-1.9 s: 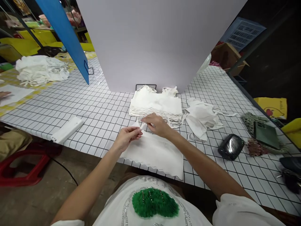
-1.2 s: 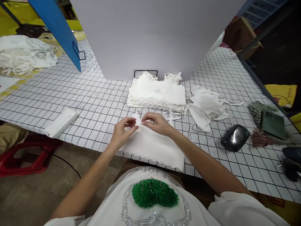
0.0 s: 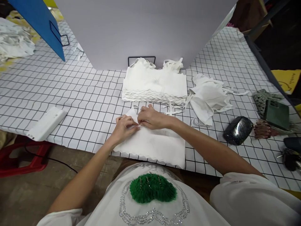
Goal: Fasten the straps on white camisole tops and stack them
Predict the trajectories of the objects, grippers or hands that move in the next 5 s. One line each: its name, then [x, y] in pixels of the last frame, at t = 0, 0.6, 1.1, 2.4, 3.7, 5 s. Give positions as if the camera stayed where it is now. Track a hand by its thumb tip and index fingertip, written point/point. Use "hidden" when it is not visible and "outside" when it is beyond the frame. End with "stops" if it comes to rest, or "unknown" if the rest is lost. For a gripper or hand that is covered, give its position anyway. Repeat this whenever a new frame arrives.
left hand: [140, 128]/[138, 129] [140, 128]/[138, 130] [139, 128]/[138, 130] [133, 125]/[129, 127] [152, 128]/[157, 116] [185, 125]/[176, 123]
right hand: [141, 123]/[143, 127] [142, 123]/[145, 127] [140, 124]/[142, 128] [129, 92]/[130, 96] [157, 83]/[161, 86] [176, 120]/[170, 117]

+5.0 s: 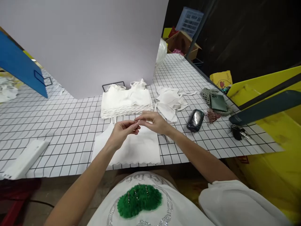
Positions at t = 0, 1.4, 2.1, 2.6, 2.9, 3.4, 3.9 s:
left hand: [141, 124]/[140, 125] [138, 138]/[139, 138] [139, 138]/[138, 140] [139, 139]/[138, 140] [139, 139]/[137, 141] [140, 140]/[137, 141] [137, 137]/[137, 136]
right hand: [138, 122]/[134, 122] [142, 131]/[142, 134] [141, 134]/[141, 138] [140, 134]/[142, 138] [139, 134]/[140, 138] [136, 126]/[139, 124] [138, 105]/[139, 108]

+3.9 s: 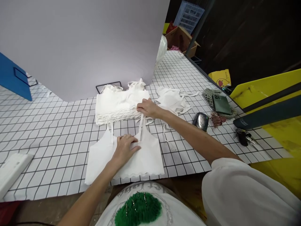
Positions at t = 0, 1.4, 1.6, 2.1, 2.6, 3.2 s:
white camisole top: [170, 100] [184, 100] [187, 100] [143, 108] [139, 128] [144, 119]
left hand: [138, 146]/[137, 144] [117, 156]/[118, 145] [144, 138]/[145, 126] [129, 101]/[132, 110] [96, 81]/[107, 100] [137, 98]/[135, 89]
right hand: [138, 109]/[139, 112] [206, 70]/[200, 79] [271, 23]/[240, 50] [193, 52]/[182, 53] [150, 109]/[145, 105] [131, 97]/[139, 92]

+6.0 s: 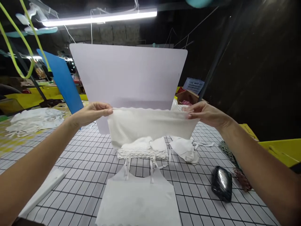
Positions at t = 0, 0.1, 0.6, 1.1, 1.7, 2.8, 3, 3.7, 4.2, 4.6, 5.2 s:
white camisole top: [150, 126] [151, 130] [148, 135] [144, 112] [139, 181] [141, 202] [141, 203] [140, 201] [140, 201] [138, 202] [139, 205]
left hand: [114, 113]/[114, 118] [114, 114]/[113, 120] [110, 123]/[110, 127] [116, 107]/[112, 104] [103, 190]/[108, 188] [125, 164]/[125, 166] [125, 164]/[125, 166] [126, 165]/[126, 165] [126, 166]/[125, 167] [124, 160]/[124, 158] [125, 174]/[126, 174]

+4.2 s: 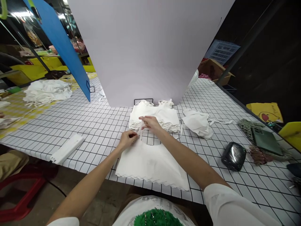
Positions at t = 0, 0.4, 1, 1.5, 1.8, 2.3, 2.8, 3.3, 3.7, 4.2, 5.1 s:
left hand: [138, 136]/[137, 137] [136, 131]/[136, 130] [139, 143]/[140, 142] [137, 141]/[136, 143] [137, 151]/[135, 146] [140, 152]/[138, 151] [140, 151]/[140, 152] stops
right hand: [137, 116]/[141, 120] [143, 118]/[138, 119] [140, 141]/[135, 138] [139, 139]/[138, 141] [143, 137]/[143, 140] [143, 145]/[143, 148] [141, 147]/[142, 150] stops

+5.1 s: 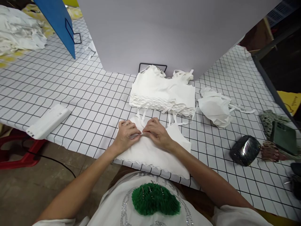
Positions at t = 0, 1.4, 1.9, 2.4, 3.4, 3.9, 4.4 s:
white camisole top: [153, 152] [153, 152] [155, 150] [155, 148] [152, 145] [160, 151] [164, 156]
left hand: [140, 133]/[139, 136] [142, 133]/[141, 133] [143, 133]/[141, 134] [136, 132]/[135, 129] [167, 124]/[165, 117] [189, 119]/[182, 116] [190, 107]/[178, 102]
right hand: [142, 132]/[142, 134] [144, 129]/[146, 134] [146, 127]/[149, 130] [138, 95]/[141, 100] [179, 101]/[181, 101] [192, 93]/[190, 95] [197, 115]/[193, 119]

